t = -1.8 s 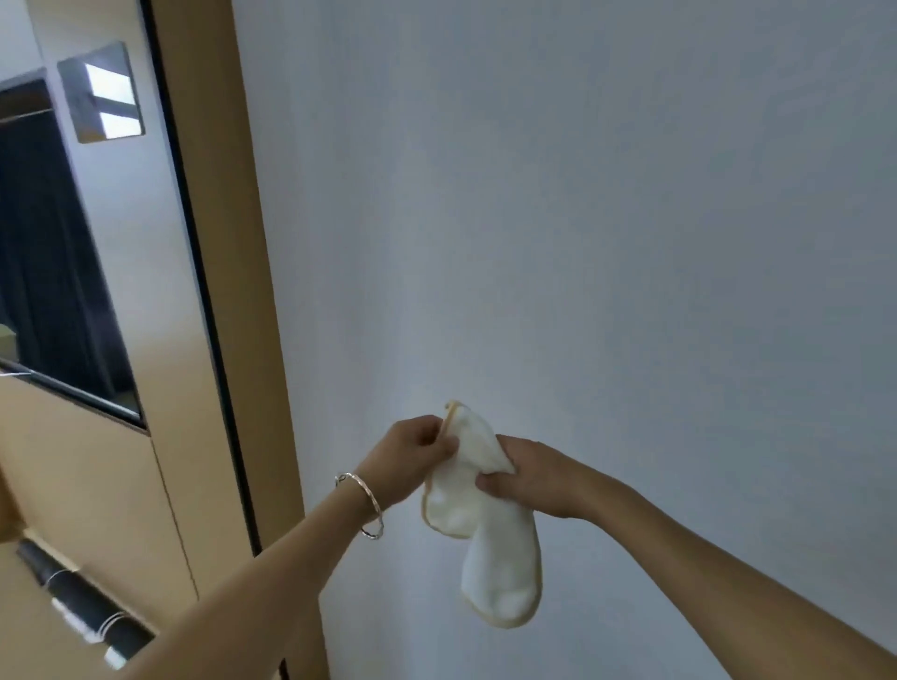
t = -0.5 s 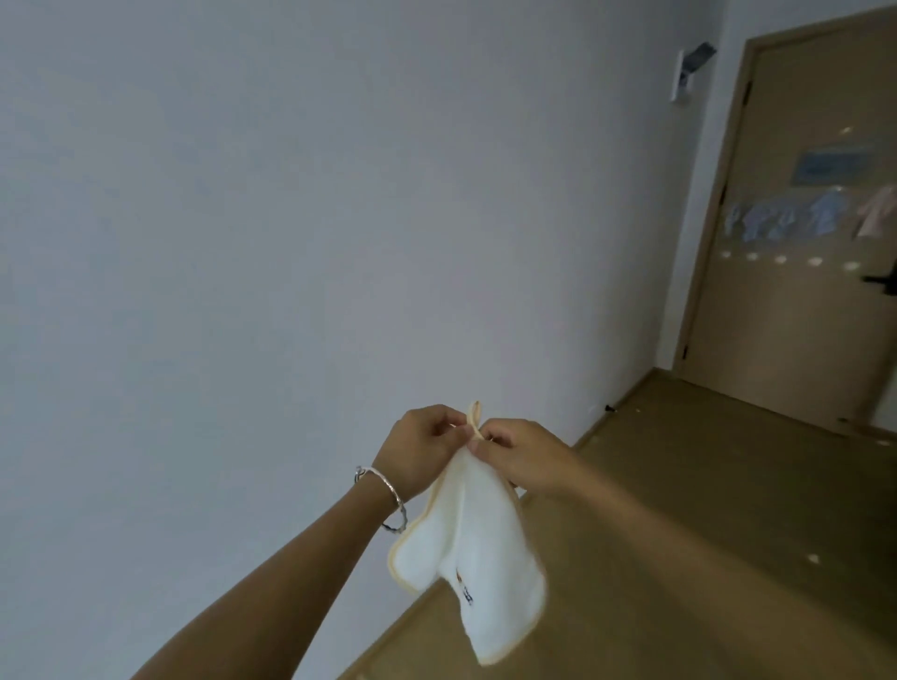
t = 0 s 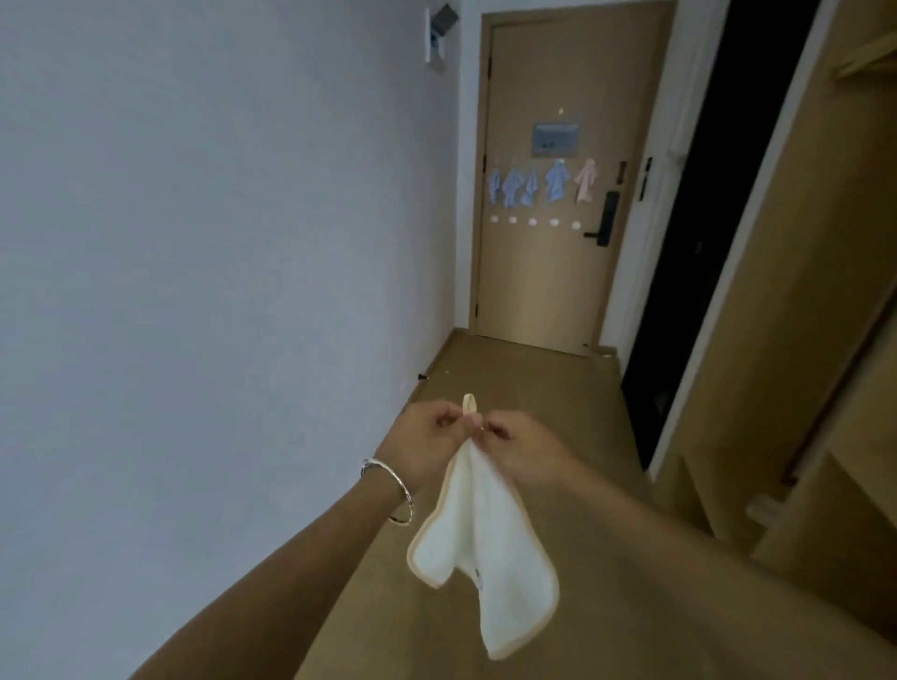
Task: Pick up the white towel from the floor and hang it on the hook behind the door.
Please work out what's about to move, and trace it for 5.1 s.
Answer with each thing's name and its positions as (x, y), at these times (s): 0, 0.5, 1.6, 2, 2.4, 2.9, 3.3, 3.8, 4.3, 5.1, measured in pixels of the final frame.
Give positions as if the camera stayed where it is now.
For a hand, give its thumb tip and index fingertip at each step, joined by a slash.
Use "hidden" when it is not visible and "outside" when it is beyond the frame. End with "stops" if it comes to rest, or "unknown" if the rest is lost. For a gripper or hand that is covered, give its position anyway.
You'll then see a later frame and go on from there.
white towel with yellow trim: (484, 540) (506, 394) (580, 283) (577, 244) (560, 244) (527, 231) (509, 236) (501, 222) stops
left hand: (479, 416)/(475, 431) (524, 345)/(518, 360) (576, 251)/(574, 258) (582, 222)/(580, 227) (560, 222)/(560, 227) (527, 221)/(528, 224) (508, 225)/(510, 227) (505, 218)/(506, 218) stops
right hand: (472, 426)/(488, 456) (524, 349)/(529, 368) (574, 258)/(577, 269) (582, 229)/(585, 234) (558, 228)/(560, 234) (525, 221)/(527, 226) (507, 228)/(506, 232) (505, 224)/(506, 226) (503, 218)/(503, 221) (501, 221)/(500, 221)

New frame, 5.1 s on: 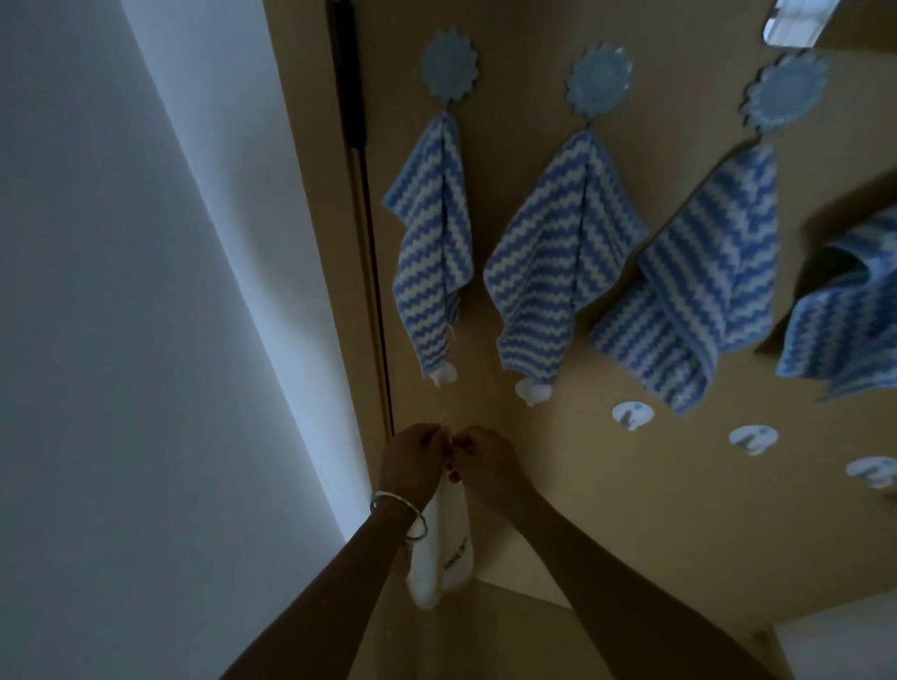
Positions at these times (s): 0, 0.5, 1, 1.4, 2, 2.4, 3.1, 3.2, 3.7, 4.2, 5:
white towel with yellow trim: (444, 544) (425, 442) (420, 436) (403, 438) (415, 436) (412, 433) hidden hidden hidden hidden hidden
left hand: (440, 426)/(453, 444) (431, 387)/(429, 398) (439, 377)/(435, 391) (429, 371)/(425, 387) (427, 404)/(433, 411) (513, 434)/(513, 440) unknown
right hand: (448, 443)/(444, 454) (440, 396)/(436, 402) (444, 384)/(438, 393) (439, 384)/(439, 395) (441, 402)/(440, 409) (518, 430)/(512, 437) unknown

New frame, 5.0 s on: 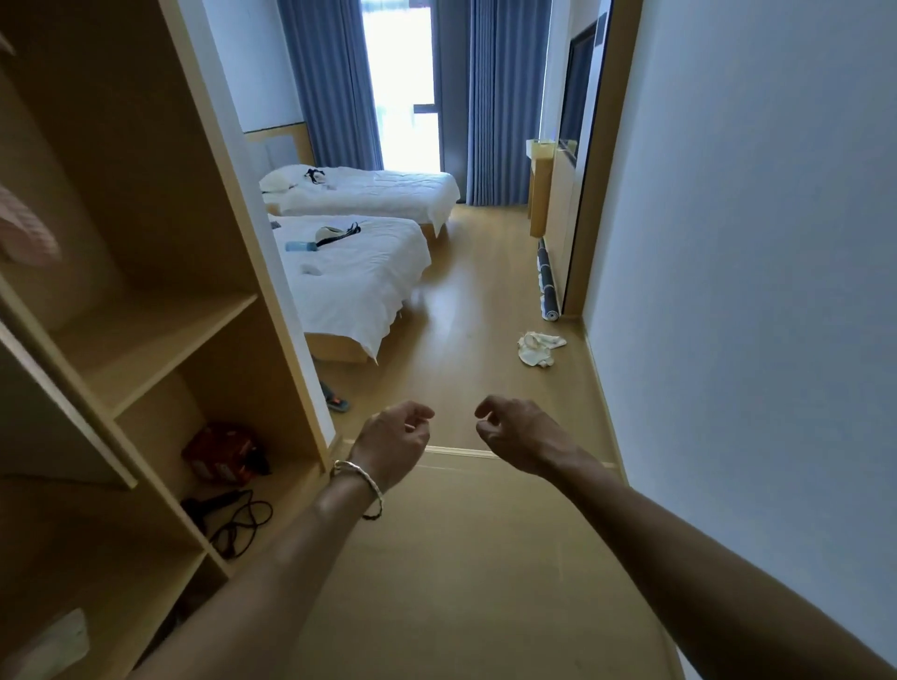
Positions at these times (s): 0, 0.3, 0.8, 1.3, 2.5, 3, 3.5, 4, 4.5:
left hand: (426, 420)/(434, 411) (475, 365)/(481, 358) (514, 273)/(520, 270) (525, 252)/(529, 250) (524, 209)/(527, 210) (534, 218)/(536, 220) (541, 241)/(542, 245) (531, 290)/(533, 294) (526, 323)/(526, 325)
right hand: (481, 420)/(474, 413) (507, 369)/(502, 365) (538, 280)/(538, 281) (541, 248)/(541, 250) (547, 210)/(546, 214) (552, 220)/(551, 225) (559, 247)/(558, 252) (546, 291)/(546, 295) (537, 324)/(537, 328)

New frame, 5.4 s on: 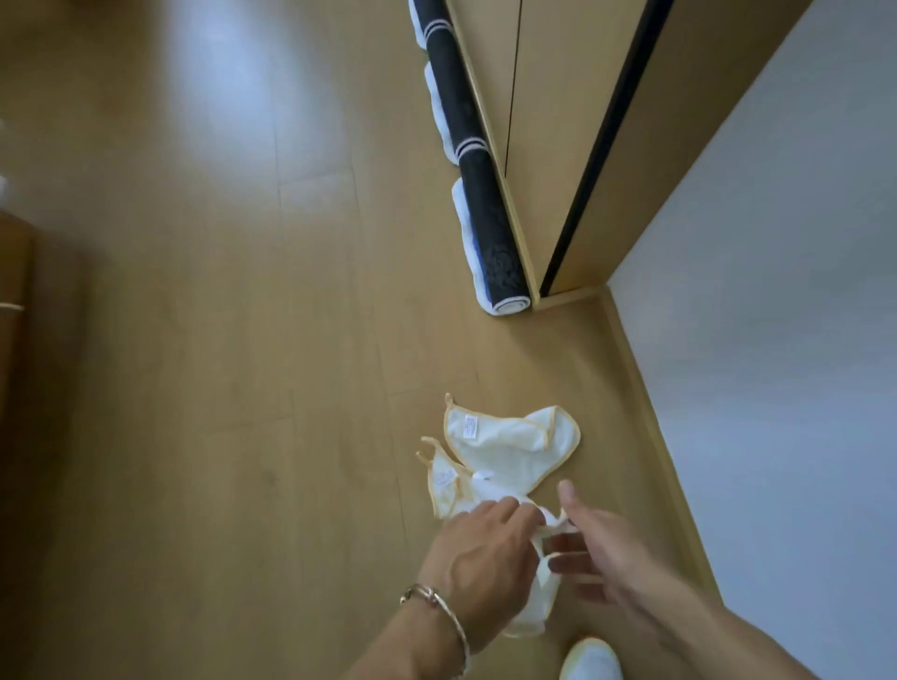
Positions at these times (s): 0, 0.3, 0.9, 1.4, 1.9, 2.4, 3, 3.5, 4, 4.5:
white towel with yellow trim: (530, 561) (536, 448) hidden hidden hidden hidden hidden hidden hidden hidden
left hand: (530, 551)/(538, 540) (588, 555)/(605, 505) unknown
right hand: (553, 483)/(541, 524) (590, 403)/(571, 399) unknown

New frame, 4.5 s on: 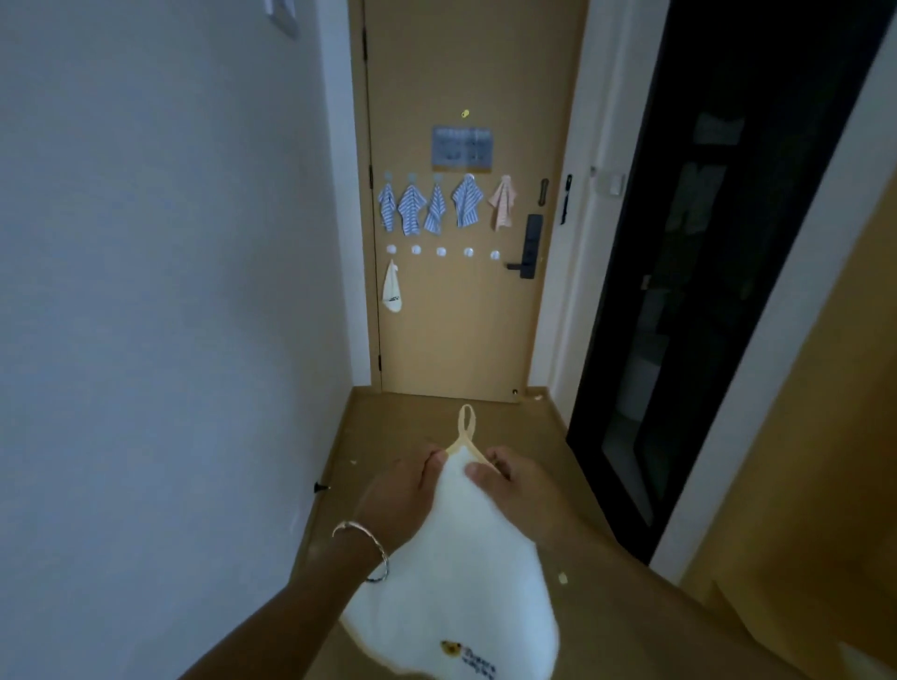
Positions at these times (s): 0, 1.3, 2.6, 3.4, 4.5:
white towel with yellow trim: (460, 575) (441, 307) (422, 257) (414, 260) (412, 264)
left hand: (440, 445)/(448, 459) (430, 275)/(434, 280) (414, 244)/(415, 248) (411, 248)/(412, 251) (410, 254)/(412, 258)
right hand: (469, 462)/(480, 481) (438, 280)/(445, 287) (418, 241)/(423, 245) (415, 247)/(418, 250) (414, 253)/(416, 258)

